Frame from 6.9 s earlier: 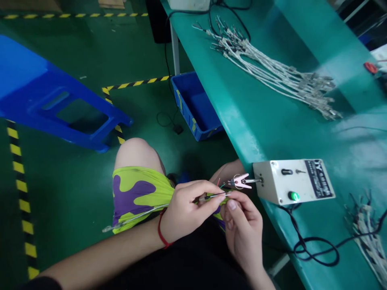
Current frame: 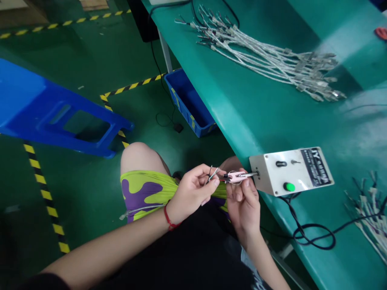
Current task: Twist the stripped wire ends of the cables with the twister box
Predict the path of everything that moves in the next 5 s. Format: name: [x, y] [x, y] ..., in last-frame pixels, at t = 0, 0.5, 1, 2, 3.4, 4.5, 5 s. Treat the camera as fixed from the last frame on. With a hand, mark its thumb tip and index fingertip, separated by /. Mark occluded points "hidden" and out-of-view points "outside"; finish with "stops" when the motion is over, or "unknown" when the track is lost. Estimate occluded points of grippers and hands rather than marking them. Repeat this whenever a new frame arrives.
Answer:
white cable with stripped ends: [167, 205] [167, 205] [167, 206] [163, 216] [162, 211] [167, 203] [168, 205]
left hand: [222, 179]/[219, 180] [224, 177]/[219, 181] [224, 178]/[216, 185] [221, 190]/[213, 193] [215, 181]/[214, 182] [224, 178]/[220, 180] [224, 178]/[220, 183]
right hand: [244, 178]/[240, 170] [244, 177]/[240, 170] [245, 178]/[239, 170] [237, 203]/[237, 195] [243, 181]/[229, 186] [243, 177]/[239, 171] [244, 177]/[238, 173]

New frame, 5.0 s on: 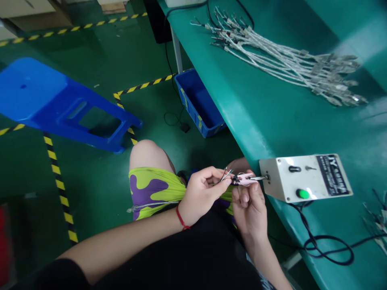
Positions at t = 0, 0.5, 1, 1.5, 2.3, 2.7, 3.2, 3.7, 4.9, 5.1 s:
white cable with stripped ends: [177, 202] [177, 203] [170, 209] [170, 213] [170, 209] [173, 200] [176, 197] [177, 196] [175, 202] [171, 206]
left hand: [233, 180]/[229, 184] [234, 181]/[230, 183] [231, 187]/[224, 191] [237, 210]/[234, 209] [228, 193]/[226, 193] [224, 183]/[227, 181] [229, 179]/[228, 180] [232, 181]/[228, 182] [232, 183]/[228, 186] [229, 187]/[225, 190]
right hand: [254, 180]/[247, 175] [279, 207]/[305, 196] [250, 205]/[253, 195] [235, 198]/[234, 198] [237, 198]/[235, 196] [255, 180]/[240, 191] [256, 178]/[250, 178] [256, 179]/[250, 178] [281, 211]/[305, 201] unknown

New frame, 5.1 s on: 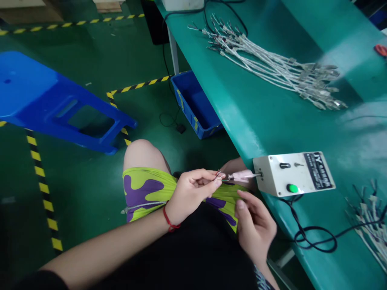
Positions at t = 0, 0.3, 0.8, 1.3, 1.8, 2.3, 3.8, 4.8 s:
white cable with stripped ends: [168, 202] [165, 206] [165, 209] [166, 205] [171, 197] [173, 195] [174, 197] [172, 207]
left hand: [225, 183]/[221, 186] [223, 193]/[219, 196] [225, 198]/[226, 199] [221, 182]/[218, 181] [223, 175]/[223, 174] [229, 176]/[227, 175] [229, 177]/[227, 177] [228, 192]/[225, 192]

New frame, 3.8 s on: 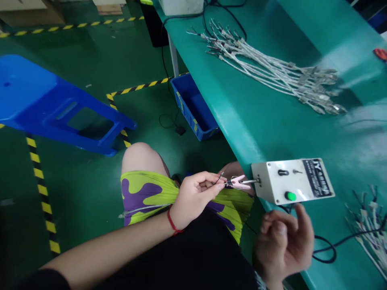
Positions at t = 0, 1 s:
white cable with stripped ends: [171, 205] [167, 218]
left hand: [226, 185]/[224, 185] [224, 201]/[221, 201]
right hand: [277, 220]/[297, 207] [242, 215]/[242, 206]

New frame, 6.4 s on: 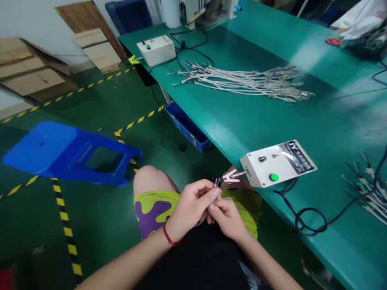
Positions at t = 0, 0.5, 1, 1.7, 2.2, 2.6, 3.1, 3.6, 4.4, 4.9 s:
white cable with stripped ends: [184, 219] [180, 212] [176, 210] [175, 207] [176, 206] [177, 206] [177, 205] [176, 205] [177, 206] [175, 209]
left hand: [220, 190]/[218, 197] [221, 195]/[214, 203] [213, 182]/[213, 186] [213, 178]/[210, 184] [215, 178]/[211, 181] [218, 180]/[215, 181] [219, 178]/[217, 180] [219, 178]/[217, 180] [218, 180]/[217, 181] [218, 179]/[214, 184]
right hand: [209, 206]/[208, 222] [220, 192]/[219, 193] [230, 182]/[221, 190] [236, 177]/[231, 177] [237, 175]/[231, 172] [237, 175]/[231, 173] [236, 176]/[232, 170] [236, 176]/[232, 170] [246, 195]/[259, 183] [262, 193]/[274, 177]

